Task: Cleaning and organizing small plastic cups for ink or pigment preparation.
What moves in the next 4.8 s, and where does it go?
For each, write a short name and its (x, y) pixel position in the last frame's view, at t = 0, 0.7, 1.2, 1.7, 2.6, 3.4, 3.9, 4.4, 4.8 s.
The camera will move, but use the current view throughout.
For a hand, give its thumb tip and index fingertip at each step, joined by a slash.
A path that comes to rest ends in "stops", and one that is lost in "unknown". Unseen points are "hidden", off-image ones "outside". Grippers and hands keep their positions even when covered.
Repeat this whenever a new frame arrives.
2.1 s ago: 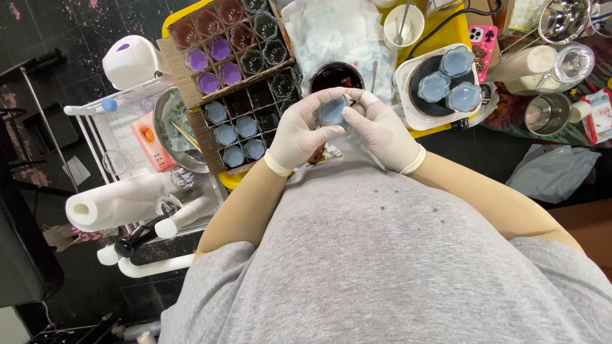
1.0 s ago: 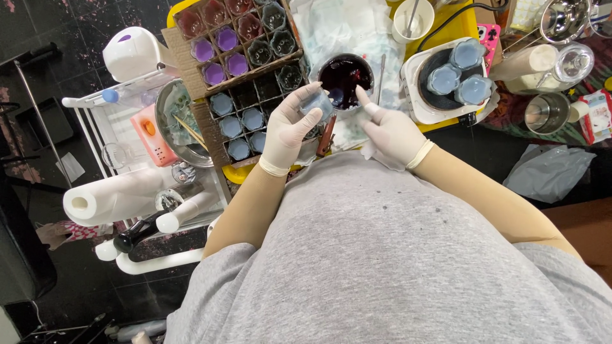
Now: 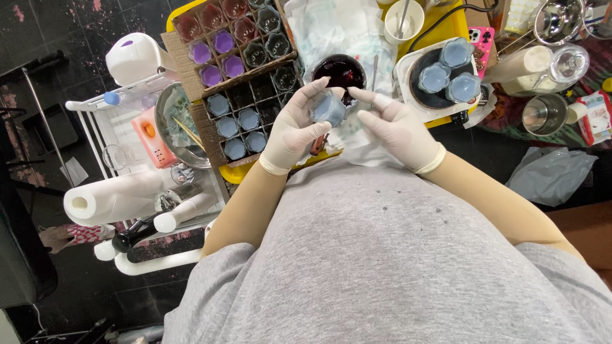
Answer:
blue-filled scalloped cup: (328, 108) (333, 105) (336, 104) (340, 105) (338, 107) (307, 107) (312, 105) (309, 100) (314, 113)
white tissue: (363, 145) (363, 145) (363, 145) (363, 145) (363, 145) (363, 145) (363, 145) (380, 136) (366, 116)
left hand: (329, 127)/(327, 81) (341, 127)/(337, 83) (340, 125)/(333, 71) (349, 130)/(344, 79) (350, 132)/(343, 84) (314, 122)/(303, 89) (307, 118)/(310, 80) (300, 110)/(314, 76) (313, 133)/(319, 87)
right hand: (361, 117)/(350, 93) (345, 111)/(342, 75) (351, 115)/(353, 68) (348, 113)/(355, 67) (346, 108)/(350, 67) (373, 113)/(359, 91) (356, 141)/(356, 98) (370, 111)/(366, 102) (367, 121)/(371, 75)

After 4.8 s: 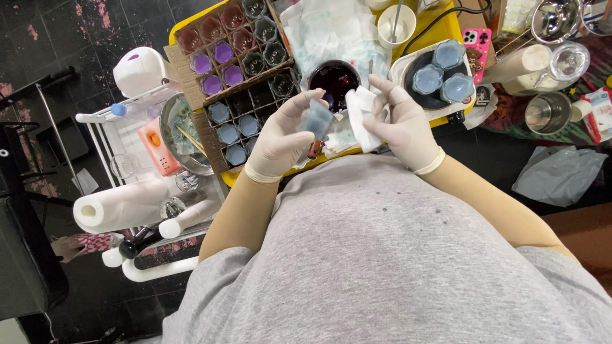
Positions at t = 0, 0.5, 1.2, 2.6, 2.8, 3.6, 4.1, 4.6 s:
blue-filled scalloped cup: (315, 118) hidden hidden (352, 122) (317, 67) (303, 26) stops
white tissue: (363, 118) (321, 122) (336, 109) (368, 119) (370, 122) (379, 120) (338, 136) (340, 143)
left hand: (314, 137)/(319, 93) (308, 106)/(330, 97) (341, 132)/(333, 97) (365, 140)/(359, 102) (332, 78)/(315, 46) (293, 40)/(268, 17) (225, 120)/(208, 114) (229, 120)/(211, 122)
right hand: (366, 125)/(369, 80) (346, 151)/(339, 149) (350, 141)/(335, 124) (374, 95)/(370, 118) (366, 109)/(365, 118) (378, 123)/(377, 123) (345, 127)/(333, 127) (349, 135)/(340, 137)

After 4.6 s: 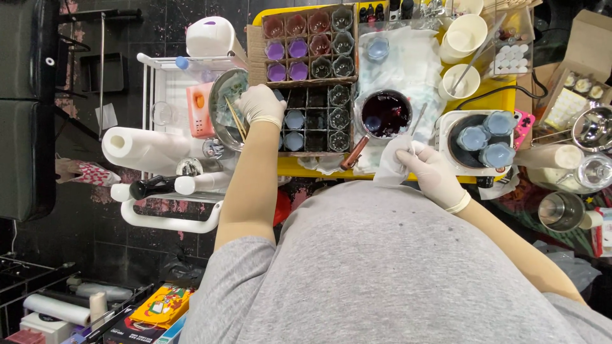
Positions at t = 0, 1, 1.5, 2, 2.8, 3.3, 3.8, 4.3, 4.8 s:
blue-filled scalloped cup: (276, 97) (394, 124) (427, 119) (439, 110) (422, 94) (422, 100) (422, 107) (427, 109) (419, 129)
white tissue: (395, 159) (401, 133) (433, 131) (461, 130) (429, 118) (419, 93) (447, 90) (438, 105) (429, 125)
left hand: (284, 104)/(266, 99) (370, 139)/(371, 108) (413, 140)/(414, 99) (418, 130)/(421, 96) (407, 108)/(408, 79) (415, 107)/(415, 82) (410, 133)/(407, 89) (403, 119)/(403, 93) (401, 157)/(407, 117)
right hand: (402, 154)/(390, 154) (401, 142)/(388, 122) (418, 137)/(418, 119) (469, 137)/(468, 124) (445, 127)/(446, 95) (416, 128)/(423, 87) (453, 107)/(424, 87) (440, 121)/(425, 95) (444, 114)/(439, 100)

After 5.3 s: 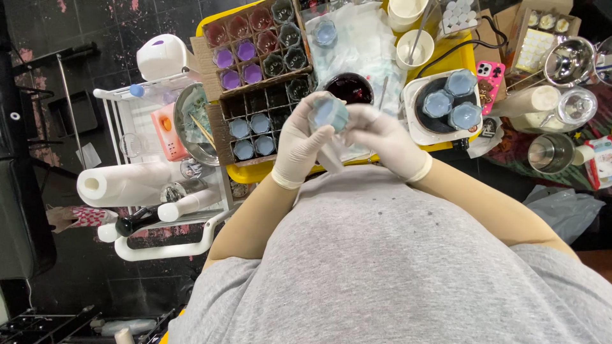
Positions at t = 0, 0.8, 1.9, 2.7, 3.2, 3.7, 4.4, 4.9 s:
blue-filled scalloped cup: (329, 114) (337, 116) (336, 115) (343, 117) (342, 119) (342, 119) (342, 109) (334, 92)
white tissue: (330, 156) (330, 158) (333, 160) (335, 160) (331, 163) (334, 162) (337, 155) (326, 144)
left hand: (331, 129)/(330, 97) (342, 134)/(342, 98) (338, 131)/(340, 92) (347, 136)/(348, 94) (348, 143)/(350, 100) (343, 137)/(347, 98) (346, 128)/(344, 88) (343, 106)/(329, 75)
right hand: (351, 135)/(338, 114) (356, 130)/(353, 111) (366, 126)/(359, 101) (361, 133)/(355, 109) (360, 133)/(358, 116) (360, 132)/(355, 111) (374, 113)/(367, 101) (361, 96)/(353, 95)

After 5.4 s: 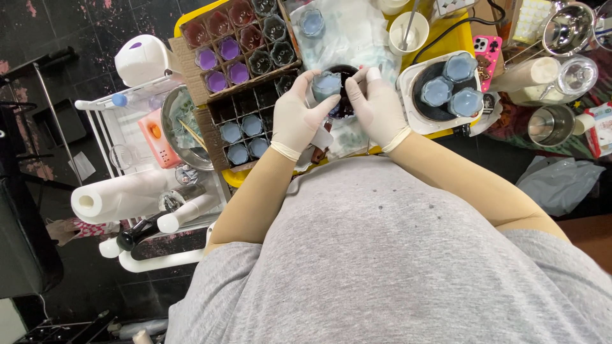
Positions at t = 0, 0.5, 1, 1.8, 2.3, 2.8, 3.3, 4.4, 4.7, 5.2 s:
blue-filled scalloped cup: (326, 86) (323, 88) (317, 88) (316, 86) (315, 88) (317, 87) (323, 94) (350, 110) (358, 112) (325, 54)
left hand: (338, 99)/(320, 72) (335, 101)/(318, 74) (328, 103)/(311, 75) (327, 101)/(311, 72) (326, 103)/(309, 74) (328, 103)/(311, 73) (334, 114)/(324, 76) (355, 139)/(336, 78) (354, 140)/(350, 87) (338, 71)/(323, 47)
right hand: (347, 82)/(355, 84) (350, 84)/(352, 87) (341, 87)/(346, 85) (350, 109)/(378, 51) (353, 113)/(371, 53) (359, 96)/(376, 54) (364, 102)/(366, 78) (365, 118)/(363, 74) (381, 104)/(359, 78) (386, 99)/(369, 81)

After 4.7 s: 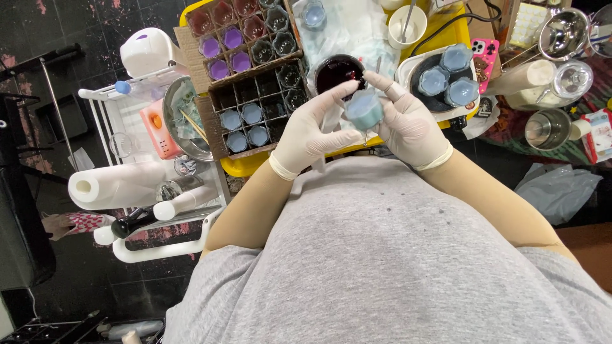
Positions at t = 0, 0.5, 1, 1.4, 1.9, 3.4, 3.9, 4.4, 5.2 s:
blue-filled scalloped cup: (363, 109) (331, 51) (356, 13) (356, 101) (347, 109) (336, 116) (338, 39) (343, 10) (345, 3)
white tissue: (328, 143) hidden hidden hidden (321, 116) (318, 125) (301, 75) (290, 41) hidden
left hand: (359, 136)/(357, 83) (344, 68)/(329, 44) (357, 31)/outside (347, 117)/(378, 85) (344, 137)/(339, 86) (345, 134)/(335, 99) (346, 55)/(331, 25) (344, 23)/(333, 9) (335, 11)/outside
right hand: (387, 102)/(364, 75) (391, 96)/(375, 79) (395, 102)/(377, 81) (374, 100)/(356, 82) (357, 125)/(356, 94) (351, 109)/(346, 99) (379, 100)/(377, 93) (374, 100)/(363, 99) (365, 123)/(365, 79)

